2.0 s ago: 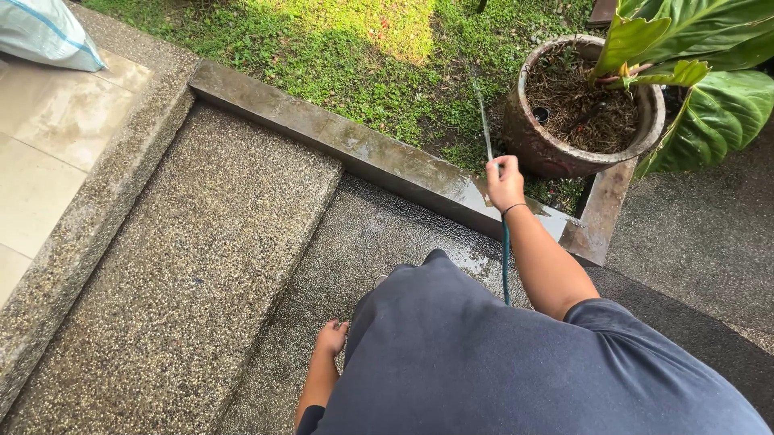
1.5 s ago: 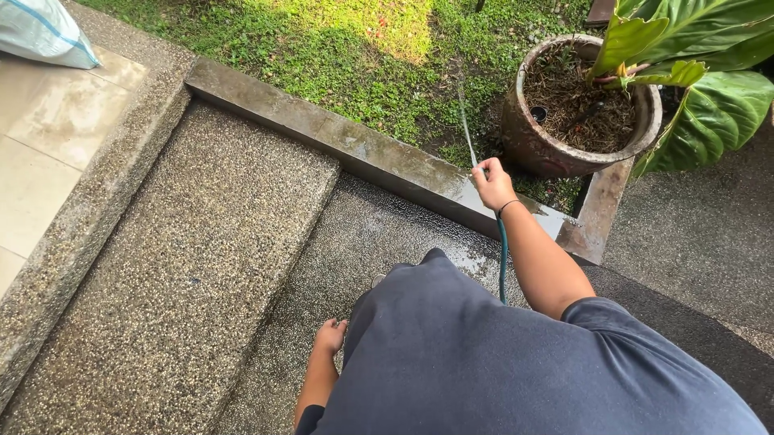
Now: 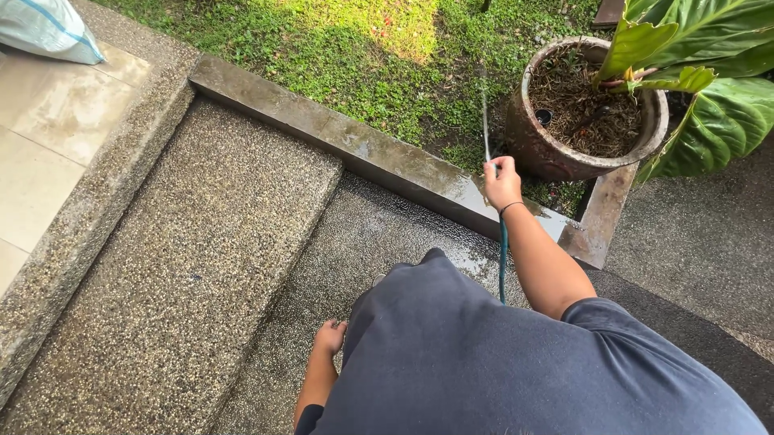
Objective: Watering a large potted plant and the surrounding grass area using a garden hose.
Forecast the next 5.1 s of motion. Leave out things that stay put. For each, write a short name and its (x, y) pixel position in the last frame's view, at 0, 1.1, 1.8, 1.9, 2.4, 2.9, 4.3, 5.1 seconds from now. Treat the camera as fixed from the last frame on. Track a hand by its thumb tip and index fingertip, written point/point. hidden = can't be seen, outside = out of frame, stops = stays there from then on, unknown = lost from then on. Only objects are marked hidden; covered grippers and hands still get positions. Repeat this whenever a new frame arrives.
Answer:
right hand: (485, 162)/(494, 164) (496, 160)/(504, 163) (500, 155)/(507, 159) (506, 155)/(514, 158) (491, 159)/(500, 160) (494, 158)/(502, 161) (495, 160)/(502, 164) (513, 156)/(520, 161)

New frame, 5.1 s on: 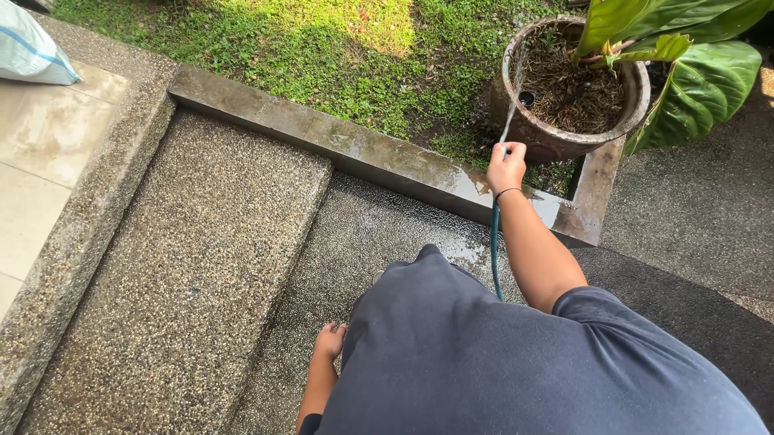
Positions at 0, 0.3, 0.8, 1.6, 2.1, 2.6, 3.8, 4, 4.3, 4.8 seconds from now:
right hand: (499, 142)/(506, 147) (506, 141)/(512, 147) (509, 139)/(516, 143) (492, 140)/(499, 145) (500, 134)/(508, 139) (510, 134)/(516, 138) (490, 136)/(497, 139) (478, 144)/(484, 147) (475, 150)/(483, 153) (463, 162)/(470, 165)

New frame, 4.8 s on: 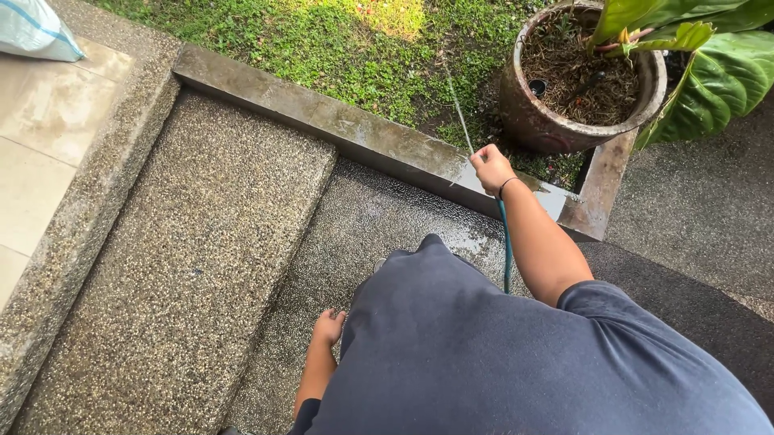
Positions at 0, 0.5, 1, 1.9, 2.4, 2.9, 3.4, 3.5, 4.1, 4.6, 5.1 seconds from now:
green garden hose: (504, 220) (499, 216) (497, 211) (507, 214) (508, 199) (509, 194) (513, 192) (507, 188) (506, 187) (505, 185) (500, 180)
left hand: (347, 308)/(332, 306) (348, 310)/(334, 307) (349, 311)/(335, 308) (353, 308)/(338, 305) (360, 307)/(344, 304) (365, 310)/(349, 307) stops
right hand: (469, 156)/(476, 159) (464, 149)/(469, 150) (476, 131)/(484, 132) (466, 154)/(473, 156) (485, 120)/(494, 119) (485, 116)/(491, 116) (466, 133)/(471, 132) (475, 115)/(481, 114) (460, 128)/(464, 127) (463, 123)/(469, 121) (472, 105)/(479, 104)

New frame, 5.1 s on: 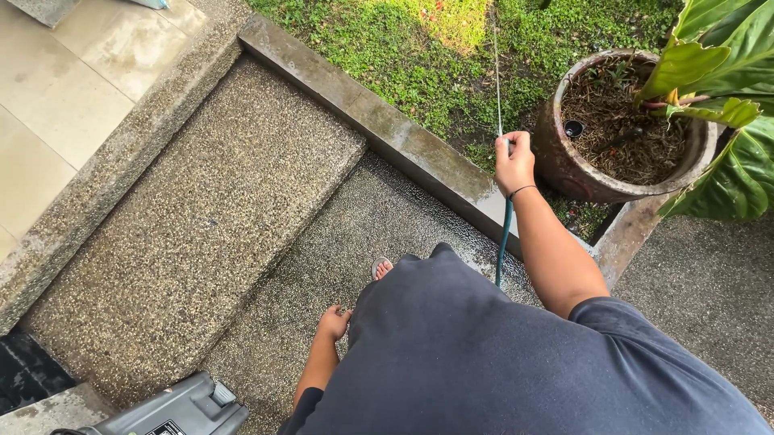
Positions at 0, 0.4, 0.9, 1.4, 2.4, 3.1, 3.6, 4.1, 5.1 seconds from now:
green garden hose: (508, 219) (501, 220) (494, 224) (492, 225) (500, 207) (494, 203) (491, 206) (491, 203) (491, 214)
right hand: (498, 138)/(506, 140) (479, 147)/(487, 149) (460, 161)/(468, 161) (449, 169)/(455, 166) (459, 154)/(465, 152) (461, 146)/(467, 143) (456, 150)/(462, 148) (461, 147)/(468, 144) (460, 155)/(466, 152)

